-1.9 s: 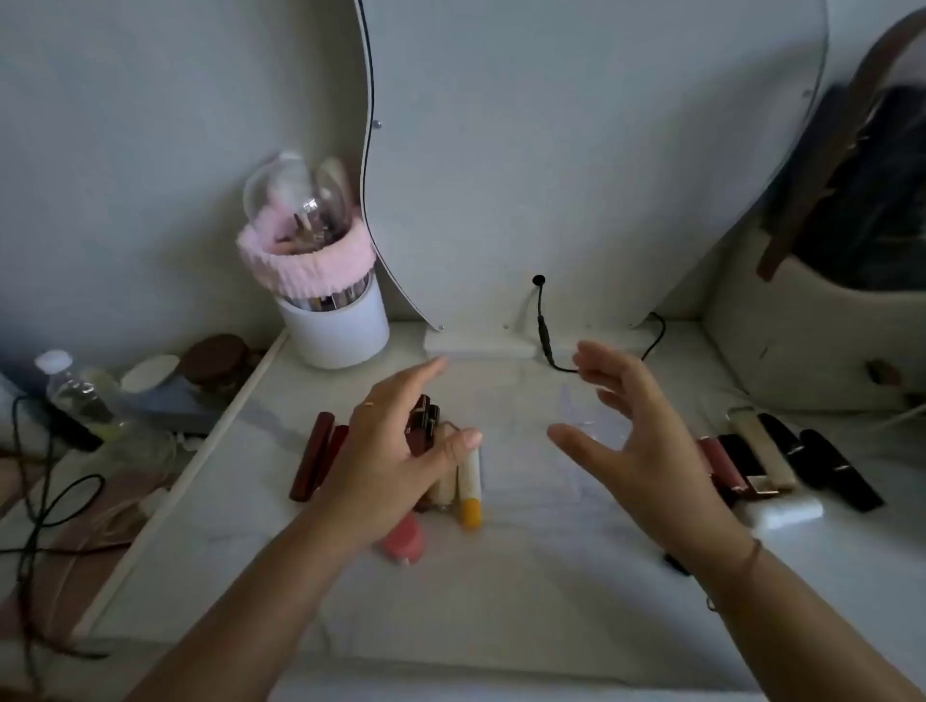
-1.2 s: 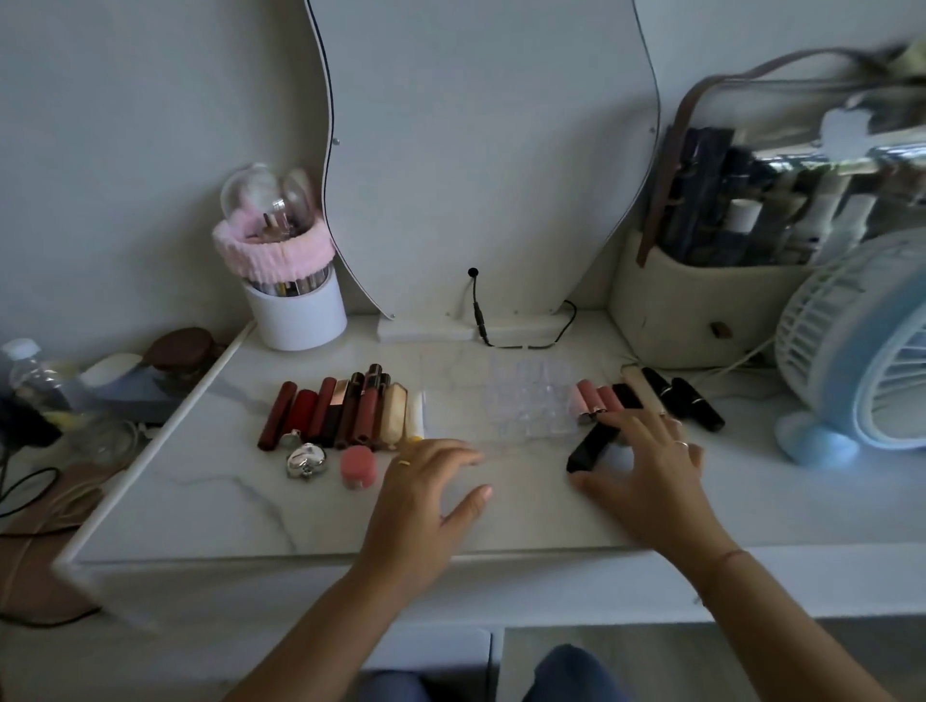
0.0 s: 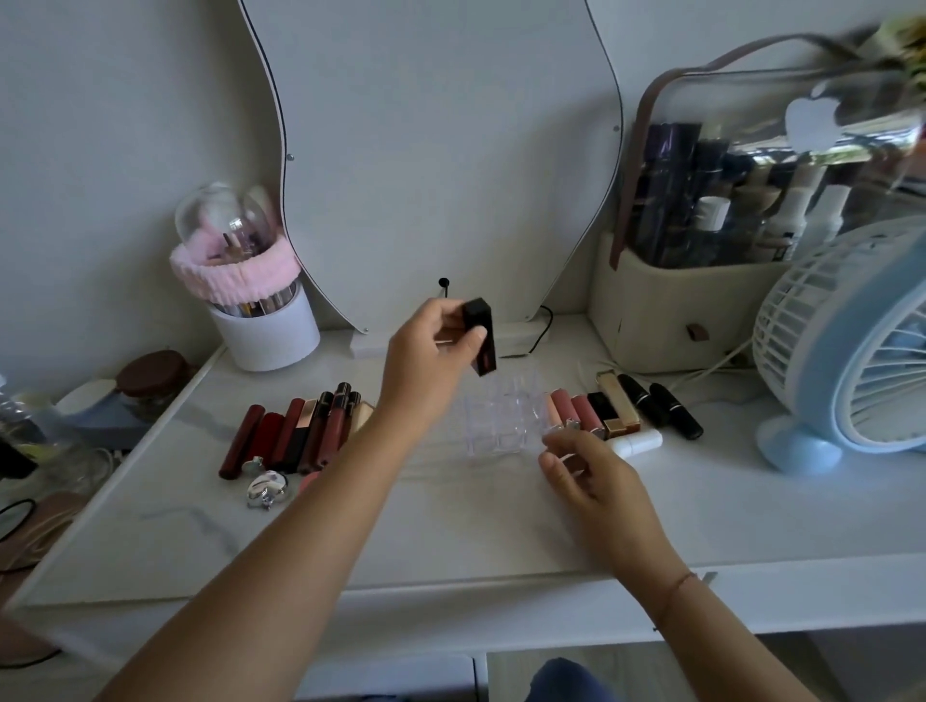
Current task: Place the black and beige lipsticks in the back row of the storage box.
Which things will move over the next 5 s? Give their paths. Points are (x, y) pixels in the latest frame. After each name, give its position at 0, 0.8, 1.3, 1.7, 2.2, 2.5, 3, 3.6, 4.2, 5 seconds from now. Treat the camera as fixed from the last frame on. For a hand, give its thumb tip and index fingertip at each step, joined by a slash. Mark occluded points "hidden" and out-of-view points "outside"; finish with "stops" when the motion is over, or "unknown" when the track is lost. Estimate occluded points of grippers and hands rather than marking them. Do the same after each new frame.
square black lipstick: (479, 336) (478, 351) (471, 374) stops
rounded black lipstick: (641, 400) (641, 400) (641, 400) (641, 400) (631, 376) (557, 334) (486, 351) (485, 370) stops
beige lipstick: (618, 401) (618, 401) (618, 401) (618, 401) (618, 401) (618, 401) hidden hidden hidden (511, 346)
left hand: (479, 329)/(473, 309) (475, 341)/(474, 325) (466, 365)/(465, 340) (476, 438)/(476, 419) (474, 469)/(467, 440) (475, 467)/(467, 439) (470, 463)/(465, 434) stops
right hand: (543, 454)/(540, 440) (546, 459)/(541, 439) (550, 455)/(547, 438) (637, 396)/(636, 377) (633, 383)/(629, 360) (562, 318)/(562, 300) (490, 342)/(485, 326) (504, 348)/(503, 332) (597, 381)/(603, 389) (523, 317)/(519, 294)

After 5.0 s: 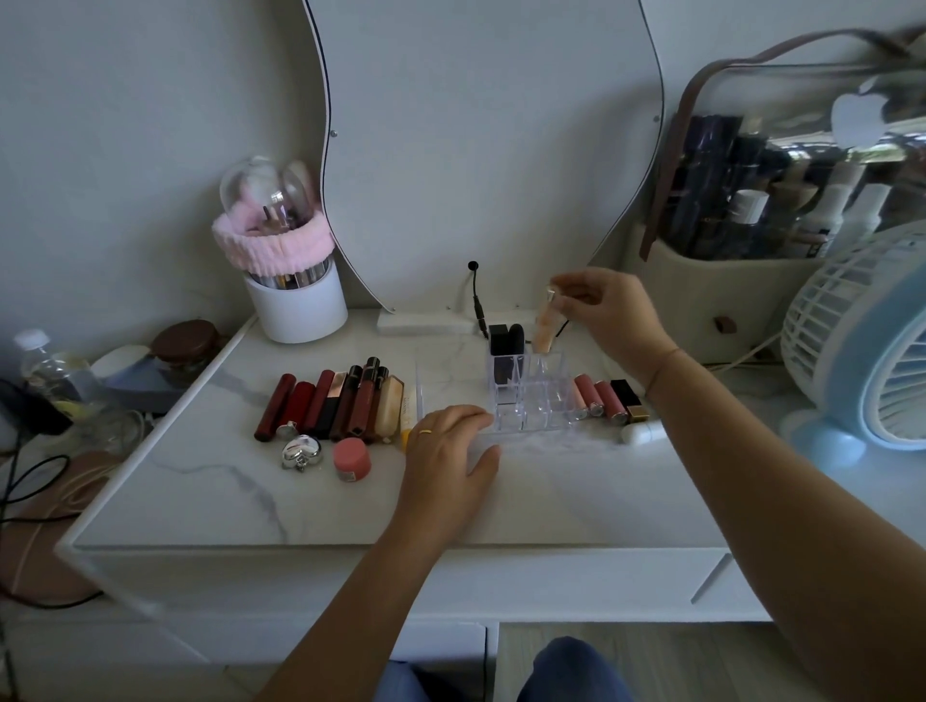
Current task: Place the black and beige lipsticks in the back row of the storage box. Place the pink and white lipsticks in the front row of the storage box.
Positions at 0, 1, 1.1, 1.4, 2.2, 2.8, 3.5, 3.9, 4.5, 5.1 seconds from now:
beige lipstick: (547, 324) (539, 352) stops
dusty rose lip tint: (612, 401) (612, 401) (612, 401) (608, 393) (561, 368) (513, 406) stops
pink lip tint: (589, 395) (589, 395) (589, 395) (589, 395) (589, 395) (585, 391) (582, 386) (595, 343) (535, 401) (537, 402)
right hand: (556, 299)/(552, 277) (604, 398)/(600, 369) (607, 401)/(610, 383) (595, 404)/(610, 395) (557, 353)/(557, 345) (508, 397)/(511, 377) (574, 365)/(578, 372) (590, 324)/(586, 324) (533, 392)/(532, 370) (575, 377)/(573, 370)

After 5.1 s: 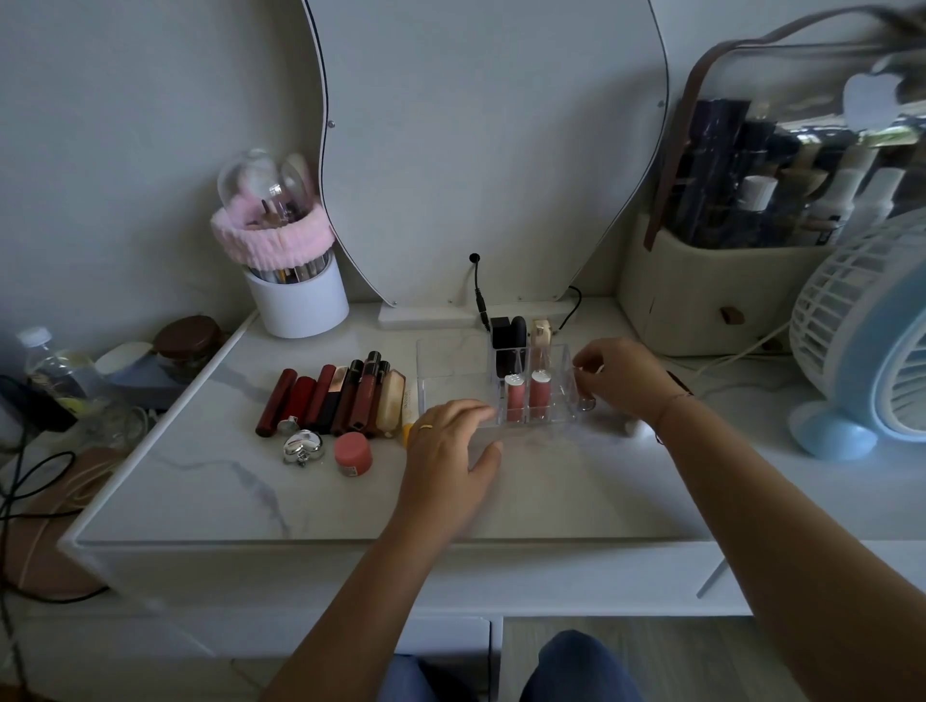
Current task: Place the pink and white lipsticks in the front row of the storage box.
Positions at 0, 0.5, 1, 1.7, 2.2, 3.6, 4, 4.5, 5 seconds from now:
peach lip tint: (583, 386) (598, 362) (564, 379) (566, 393) stops
white lipstick: (639, 428) (639, 428) (639, 428) (639, 428) (646, 409) (505, 359) stops
black lipstick with gold band: (643, 391) (643, 391) (643, 391) (643, 391) (643, 391) (643, 391) (634, 375) (535, 341) (535, 357)
right hand: (578, 370)/(576, 363) (593, 340)/(589, 331) (562, 373)/(563, 345) (609, 409)/(607, 372) (630, 413)/(627, 394) (624, 365)/(630, 349) (629, 374)/(630, 348) (542, 337)/(536, 314) (568, 341)/(565, 323)

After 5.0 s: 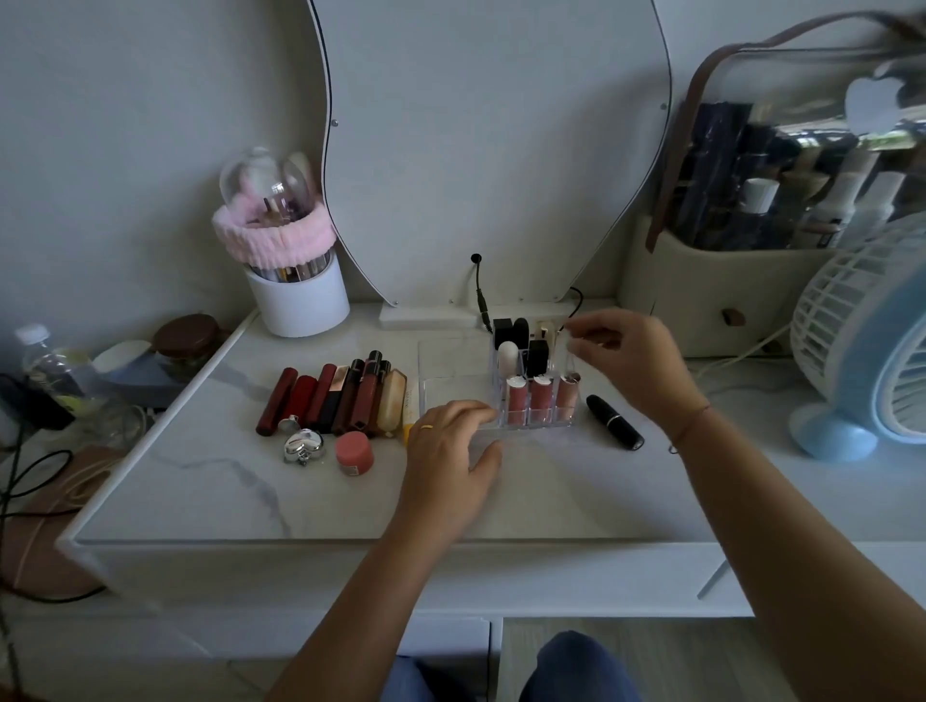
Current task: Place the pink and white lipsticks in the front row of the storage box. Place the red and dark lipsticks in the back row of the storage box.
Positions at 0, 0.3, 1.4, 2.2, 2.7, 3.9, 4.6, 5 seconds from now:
black bullet lipstick with silver band: (615, 421) (601, 430) (560, 353) stops
long dark red lip tube: (276, 401) (276, 401) (276, 401) (276, 401) (272, 403) (422, 343) (404, 333) (404, 333)
left hand: (496, 439)/(498, 412) (498, 437)/(498, 411) (496, 439)/(499, 411) (381, 388)/(378, 362) (290, 374)/(263, 397) (433, 333)/(432, 318) (312, 378)/(307, 376) (302, 387)/(302, 381)
right hand: (570, 342)/(567, 323) (585, 417)/(591, 392) (558, 343)/(557, 326) (540, 392)/(555, 347) (539, 404)/(557, 348) stops

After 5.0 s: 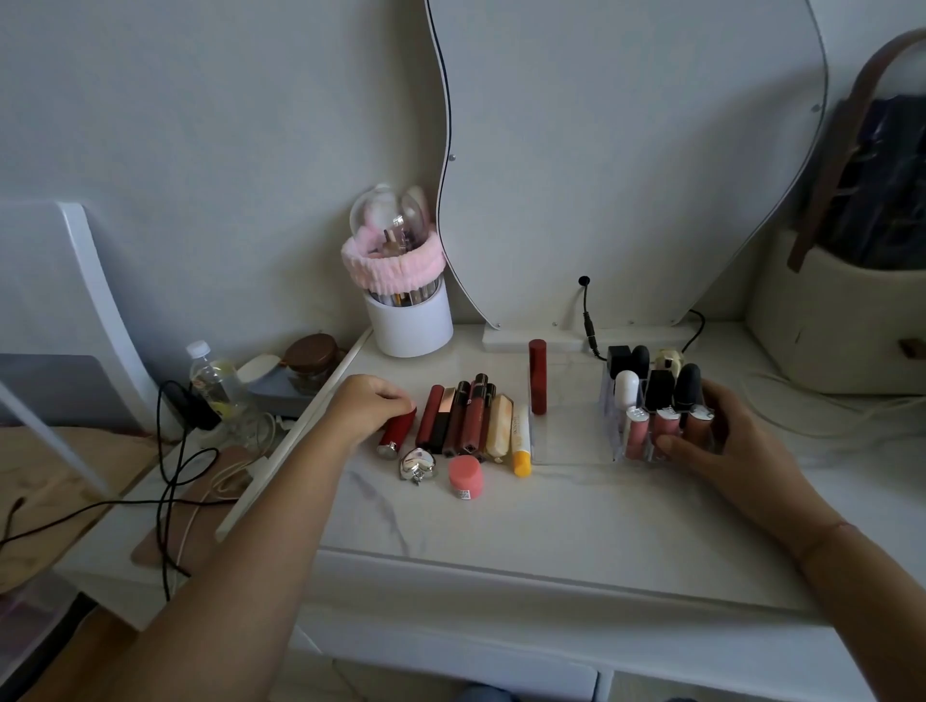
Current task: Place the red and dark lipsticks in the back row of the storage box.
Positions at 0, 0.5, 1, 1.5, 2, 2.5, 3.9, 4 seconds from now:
red lipstick with silver end: (396, 428) (404, 412) (553, 325) (558, 364) (540, 399) (540, 414) stops
slim rose-red lip tube: (430, 415) (430, 415) (430, 415) (430, 415) (430, 415) (430, 415) (540, 295) (568, 305)
left hand: (413, 407)/(412, 401) (417, 383)/(414, 372) (556, 295)/(555, 271) (566, 344)/(563, 320) (550, 373)/(548, 353) (546, 377)/(541, 360) (530, 274)/(524, 245) (565, 288)/(562, 258)

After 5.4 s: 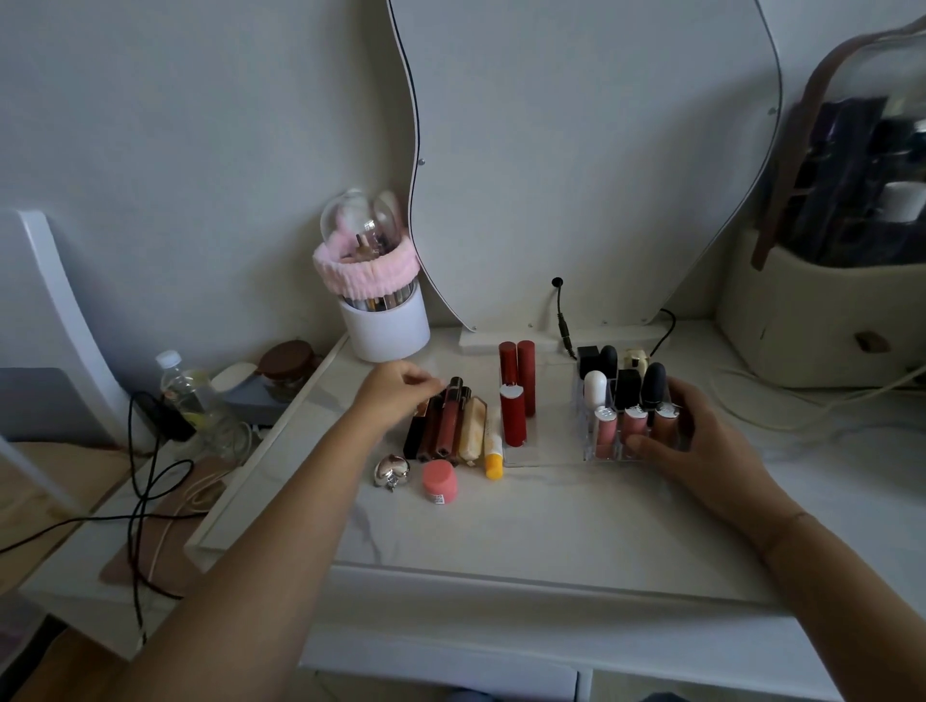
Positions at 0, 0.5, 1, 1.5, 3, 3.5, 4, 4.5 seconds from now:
rose lip gloss with black cap: (449, 420) (447, 415) (566, 282) (568, 322) (567, 366) stops
brown lip gloss with black cap: (431, 426) (431, 426) (431, 426) hidden (426, 431) (423, 411) (539, 321) (556, 368)
left hand: (445, 381)/(435, 383) (464, 380)/(462, 375) (552, 243)/(549, 217) (576, 300)/(567, 280) (442, 391)/(437, 392) (434, 359)/(434, 351) (536, 271)/(535, 254) (558, 333)/(560, 314)

